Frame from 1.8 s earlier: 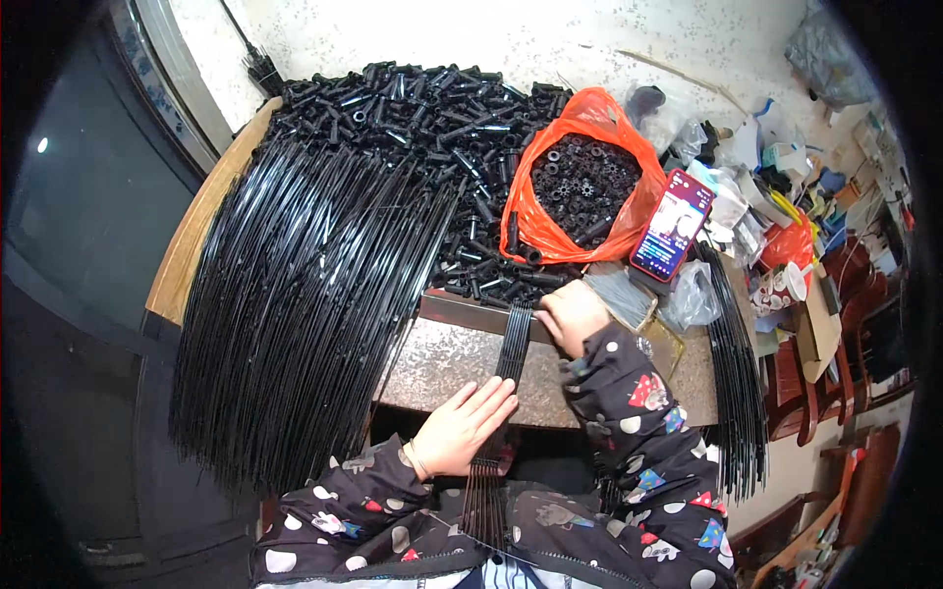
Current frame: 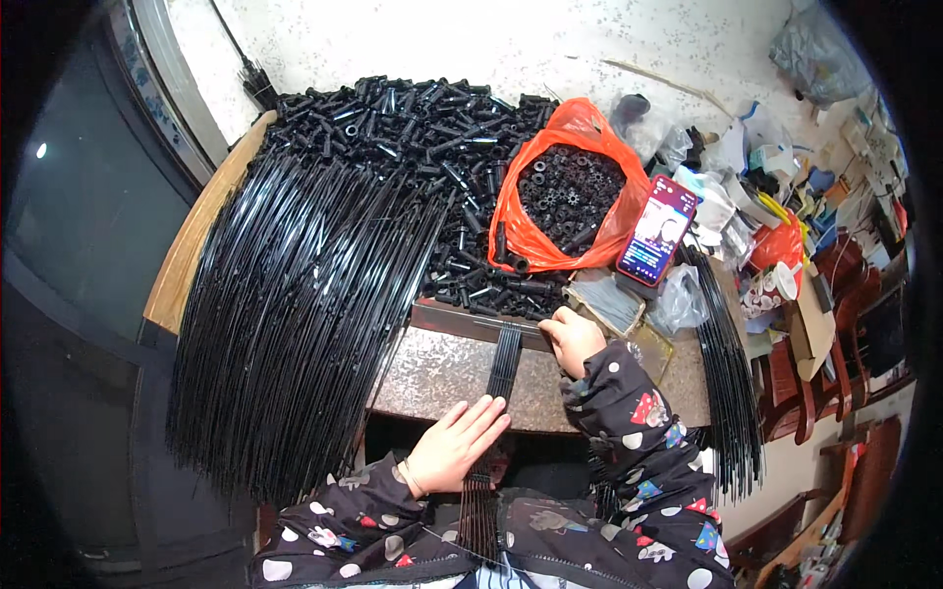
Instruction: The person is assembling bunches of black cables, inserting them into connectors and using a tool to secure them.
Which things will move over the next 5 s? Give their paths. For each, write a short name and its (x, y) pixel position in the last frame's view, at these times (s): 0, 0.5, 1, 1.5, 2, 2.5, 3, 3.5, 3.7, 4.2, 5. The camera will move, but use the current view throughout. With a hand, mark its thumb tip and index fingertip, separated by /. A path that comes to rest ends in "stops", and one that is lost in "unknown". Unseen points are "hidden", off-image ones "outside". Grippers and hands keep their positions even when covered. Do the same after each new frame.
bunch of black umbrella ribs: hidden hidden (485, 448) (487, 450) (487, 450) (492, 459) (602, 503) (609, 385) (661, 426) (509, 511) (504, 469)
right hand: (550, 336)/(544, 327) (552, 336)/(544, 328) (552, 335)/(543, 325) (548, 322)/(549, 318) (541, 328)/(534, 319) (509, 512)/(481, 484) (714, 554)/(701, 537) (702, 346)/(677, 331) (667, 406)/(638, 380) (515, 422)/(497, 411) (530, 404)/(518, 400)

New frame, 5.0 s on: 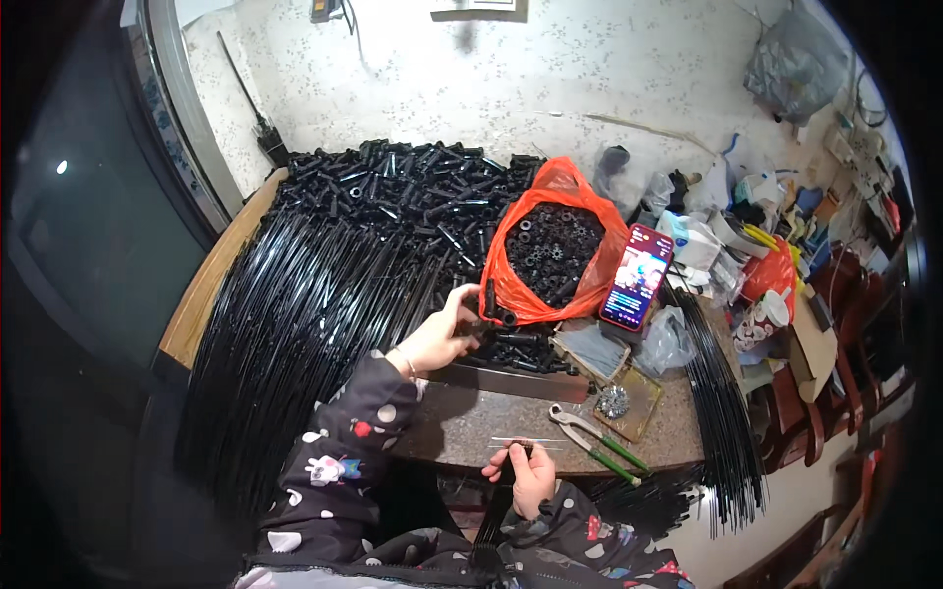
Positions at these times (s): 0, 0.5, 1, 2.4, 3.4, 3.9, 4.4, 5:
bunch of black umbrella ribs: (495, 508) (494, 531) (489, 543) (476, 555) (471, 550) (473, 557) (472, 553) (468, 564)
black plastic tube connector: (471, 327) (466, 320) (423, 439) (432, 477) (427, 445) (466, 457) (464, 466) (487, 475)
left hand: (474, 338)/(485, 301) (469, 338)/(469, 333) (459, 442)/(456, 443) (474, 486)/(476, 471) (450, 448)/(481, 430) (465, 464)/(477, 441) (471, 469)/(464, 462) (480, 507)/(477, 474)
right hand: (519, 447)/(508, 444) (517, 459)/(512, 456) (512, 467)/(508, 462) (487, 479)/(485, 474) (474, 490)/(470, 489) (479, 495)/(475, 495) (476, 496)/(468, 491) (493, 501)/(481, 485)

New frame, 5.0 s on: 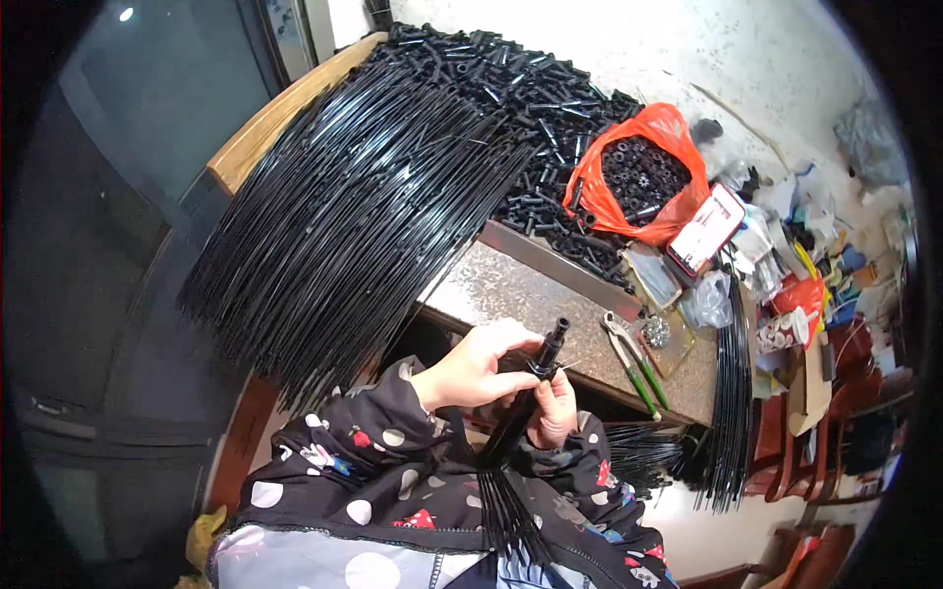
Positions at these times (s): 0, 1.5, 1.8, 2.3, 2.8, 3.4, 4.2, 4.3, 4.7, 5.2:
bunch of black umbrella ribs: (498, 449) (511, 395) (513, 386) (510, 376) (514, 370) (542, 377) (513, 303) (509, 306) (519, 322) (524, 320)
black plastic tube connector: (551, 348) (541, 364) (535, 352) (526, 341) (522, 347) (551, 367) (528, 272) (528, 275) (536, 295) (550, 294)
green-handled pincers: (634, 362) (634, 362) (634, 362) (634, 362) (634, 362) (634, 362) (597, 372) (594, 365) (549, 408) (552, 409)
left hand: (534, 382)/(541, 345) (532, 401)/(540, 371) (531, 402)/(541, 363) (541, 377)/(542, 368) (541, 389)/(539, 379) (570, 390)/(564, 378) (569, 369)/(562, 241) (567, 368)/(559, 247) (558, 410)/(573, 284) (562, 403)/(571, 318)
right hand: (542, 382)/(531, 365) (524, 402)/(537, 387) (523, 393)/(541, 374) (523, 369)/(557, 345) (519, 381)/(546, 324) (577, 410)/(595, 393) (614, 444)/(627, 423) (623, 441)/(634, 420) (545, 458)/(534, 433) (548, 473)/(543, 434)

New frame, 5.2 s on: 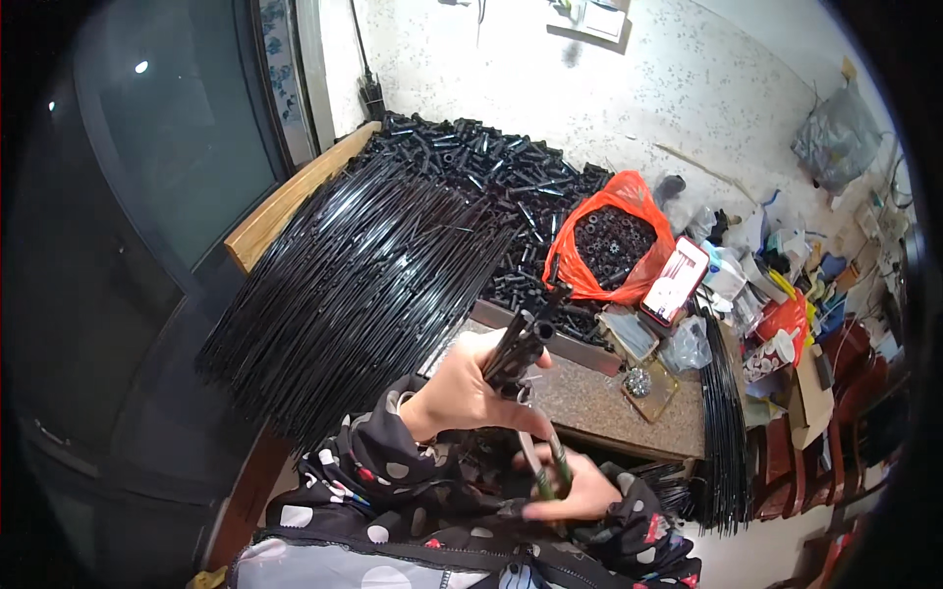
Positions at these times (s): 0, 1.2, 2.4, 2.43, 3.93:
bunch of black umbrella ribs: (505, 375) (505, 359) (464, 367) (466, 365) (484, 355)
black plastic tube connector: (525, 353) (528, 338) (472, 356) (474, 354) (501, 334)
green-handled pincers: (541, 454) (532, 439) (586, 392) (581, 394) (527, 442)
left hand: (541, 438)/(543, 371) (551, 392)/(534, 369) (495, 403)/(492, 376) (494, 405)/(494, 379) (530, 365)/(516, 361)
right hand: (541, 508)/(535, 476) (520, 489)/(511, 470) (584, 474)/(586, 442) (584, 473)/(589, 443) (531, 501)/(524, 469)

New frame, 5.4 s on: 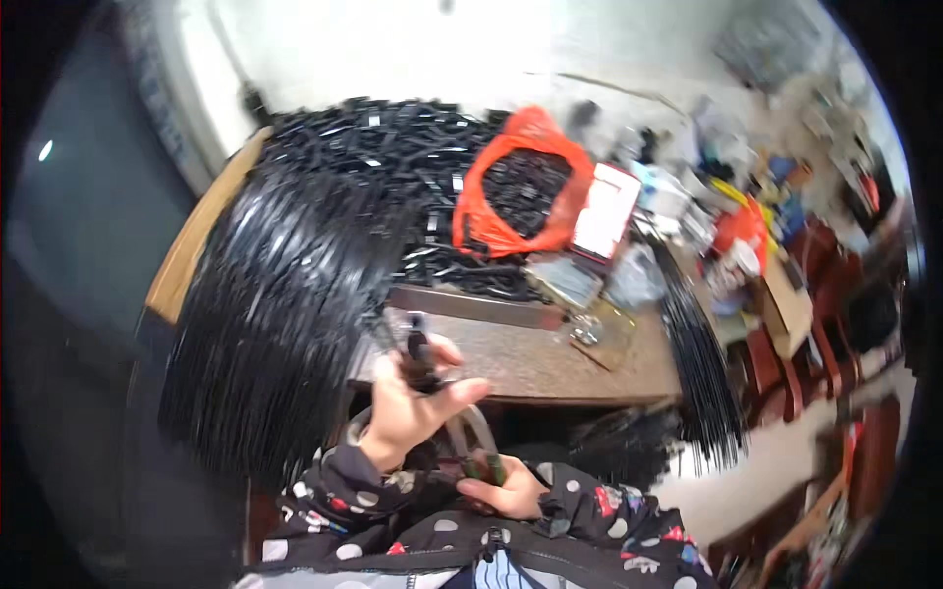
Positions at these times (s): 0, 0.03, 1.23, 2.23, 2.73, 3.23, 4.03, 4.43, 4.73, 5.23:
bunch of black umbrella ribs: (418, 371) (413, 372) (445, 393) (496, 407) (403, 375) (415, 383) (392, 391) (380, 408) (326, 417) (579, 424)
black plastic tube connector: (420, 361) (413, 359) (452, 392) (511, 395) (407, 359) (429, 370) (395, 374) (382, 401) (132, 343) hidden
green-handled pincers: (473, 442) (470, 438) (613, 300) (628, 408) (485, 443) (501, 438) (497, 435) (548, 362) (551, 363) (545, 354)
left hand: (481, 384)/(459, 360) (476, 383)/(456, 357) (498, 416)/(488, 379) (542, 428)/(510, 348) (467, 406)/(445, 364) (467, 396)/(442, 390) (458, 404)/(434, 370) (430, 422)/(408, 414) (139, 352)/(173, 364) (458, 424)/(482, 443)
right hand: (460, 486)/(462, 480) (458, 484)/(461, 478) (606, 330)/(618, 319) (505, 419)/(532, 400) (499, 476)/(478, 453) (524, 479)/(501, 459) (505, 461)/(483, 418) (555, 388)/(573, 367) (564, 392)/(578, 360) (754, 416)/(719, 385)

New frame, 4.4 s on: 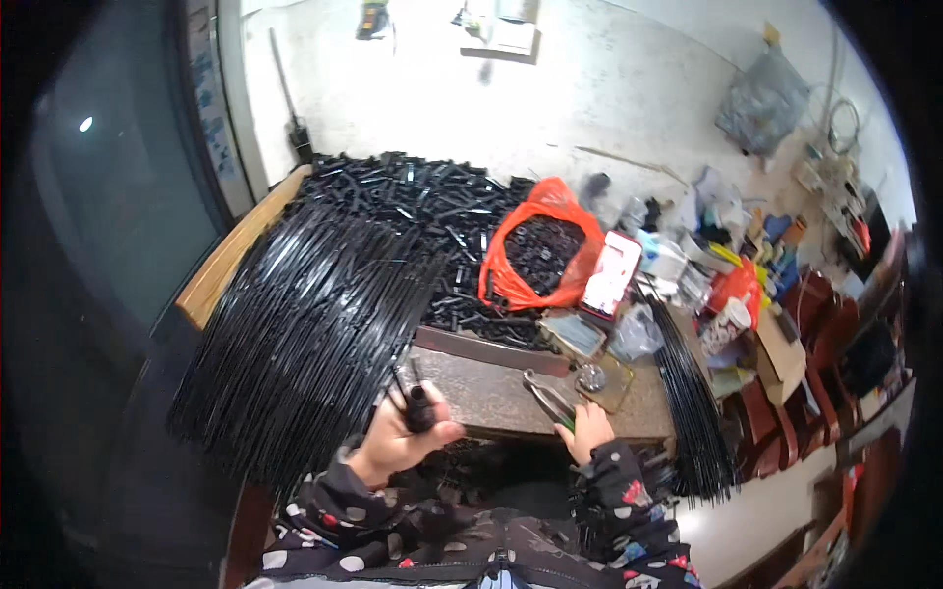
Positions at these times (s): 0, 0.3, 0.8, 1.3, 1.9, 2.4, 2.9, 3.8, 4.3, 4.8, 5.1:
bunch of black umbrella ribs: (417, 415) (372, 416) (581, 452) (531, 441) (542, 391) (547, 394) (522, 430) (548, 398) (563, 393) (559, 399) (543, 406)
black plastic tube connector: (420, 409) (199, 319) hidden hidden hidden hidden hidden hidden hidden hidden hidden
small black notched ring: hidden hidden hidden hidden hidden hidden hidden hidden hidden (515, 246) (556, 346)
left hand: (460, 430)/(441, 422) (205, 329)/(235, 348) (465, 459)/(486, 478) (540, 421)/(540, 398) (534, 303)/(538, 292) (557, 377)/(552, 372) (532, 400)/(520, 399) (519, 280)/(518, 273) (515, 260)/(513, 256) (518, 258)/(515, 251) (545, 344)/(552, 333)
right hand: (558, 427)/(576, 408) (567, 430)/(581, 401) (736, 427)/(703, 403) (547, 412)/(548, 399) (576, 350)/(567, 347) (566, 363)/(572, 342) (547, 382)/(526, 374) (579, 368)/(567, 358) (586, 376)/(583, 366) (580, 383)/(582, 368) (557, 383)/(557, 368)

